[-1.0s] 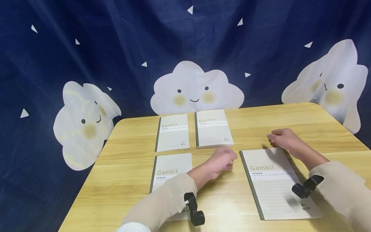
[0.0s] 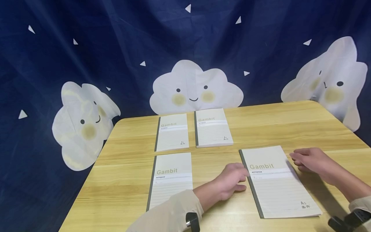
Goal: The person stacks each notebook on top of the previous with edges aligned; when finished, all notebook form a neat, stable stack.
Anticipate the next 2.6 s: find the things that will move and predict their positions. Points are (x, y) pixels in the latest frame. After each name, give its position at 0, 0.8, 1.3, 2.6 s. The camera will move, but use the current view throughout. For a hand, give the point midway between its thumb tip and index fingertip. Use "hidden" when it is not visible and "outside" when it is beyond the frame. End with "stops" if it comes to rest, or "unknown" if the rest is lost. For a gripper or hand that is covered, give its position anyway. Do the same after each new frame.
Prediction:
right hand: (294, 154) (298, 164) (295, 165) (295, 170)

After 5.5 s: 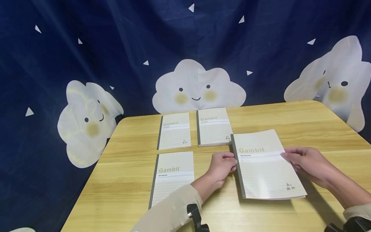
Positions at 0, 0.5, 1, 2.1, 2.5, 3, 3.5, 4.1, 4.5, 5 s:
white Gambit notebook: (265, 163) (248, 152) (232, 140) (216, 127) stops
left hand: (237, 160) (224, 149) (210, 138) (197, 125) (197, 123) (197, 128) (199, 128) (201, 128) (201, 127) (197, 125)
right hand: (283, 153) (267, 143) (249, 134) (231, 122) (230, 120) (228, 120) (229, 121) (230, 122) stops

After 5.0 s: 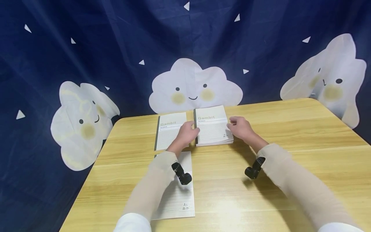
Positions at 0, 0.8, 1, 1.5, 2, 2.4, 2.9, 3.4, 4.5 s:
left hand: (195, 125) (174, 140) (167, 144) (157, 157) (154, 167) (153, 173) stops
right hand: (229, 121) (224, 138) (219, 148) (207, 166) (201, 172) (199, 173) (197, 176) stops

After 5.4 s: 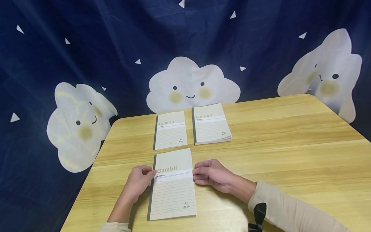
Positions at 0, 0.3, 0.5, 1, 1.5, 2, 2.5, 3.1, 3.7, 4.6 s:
white Gambit notebook: (172, 181) (172, 182) (172, 182) (172, 181) (172, 182) (172, 182) (173, 180) (183, 172) (197, 155) (209, 128)
left hand: (153, 171) (152, 172) (152, 171) (151, 171) (150, 171) (150, 171) (150, 171) (160, 163) (174, 147) (188, 121)
right hand: (193, 171) (192, 173) (192, 173) (189, 174) (190, 173) (190, 173) (191, 169) (200, 160) (213, 145) (225, 121)

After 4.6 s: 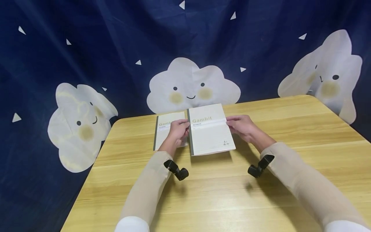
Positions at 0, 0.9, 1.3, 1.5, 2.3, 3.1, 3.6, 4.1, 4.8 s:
white Gambit notebook: (209, 128) (210, 121) stops
left hand: (188, 122) (191, 118) (194, 120) (194, 120) (194, 119) (192, 116) (183, 114) (164, 120) (152, 130)
right hand: (225, 121) (224, 116) (224, 116) (224, 116) (225, 116) (222, 114) (214, 114) (202, 120) (184, 127)

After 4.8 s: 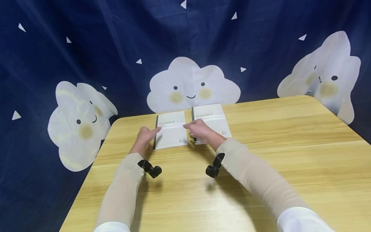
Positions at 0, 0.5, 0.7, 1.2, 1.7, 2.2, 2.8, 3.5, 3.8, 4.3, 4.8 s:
white Gambit notebook: (171, 130) (171, 130) (171, 129) (170, 130) (169, 129) (168, 129) (168, 129) (168, 128) (168, 128) (171, 124) (180, 120)
left hand: (152, 130) (153, 131) (153, 131) (154, 131) (153, 131) (152, 133) (152, 133) (150, 135) (151, 134) (154, 130) (163, 126)
right hand: (184, 127) (180, 128) (180, 129) (178, 128) (178, 128) (178, 129) (184, 132) (184, 132) (182, 128) (185, 126) (196, 122)

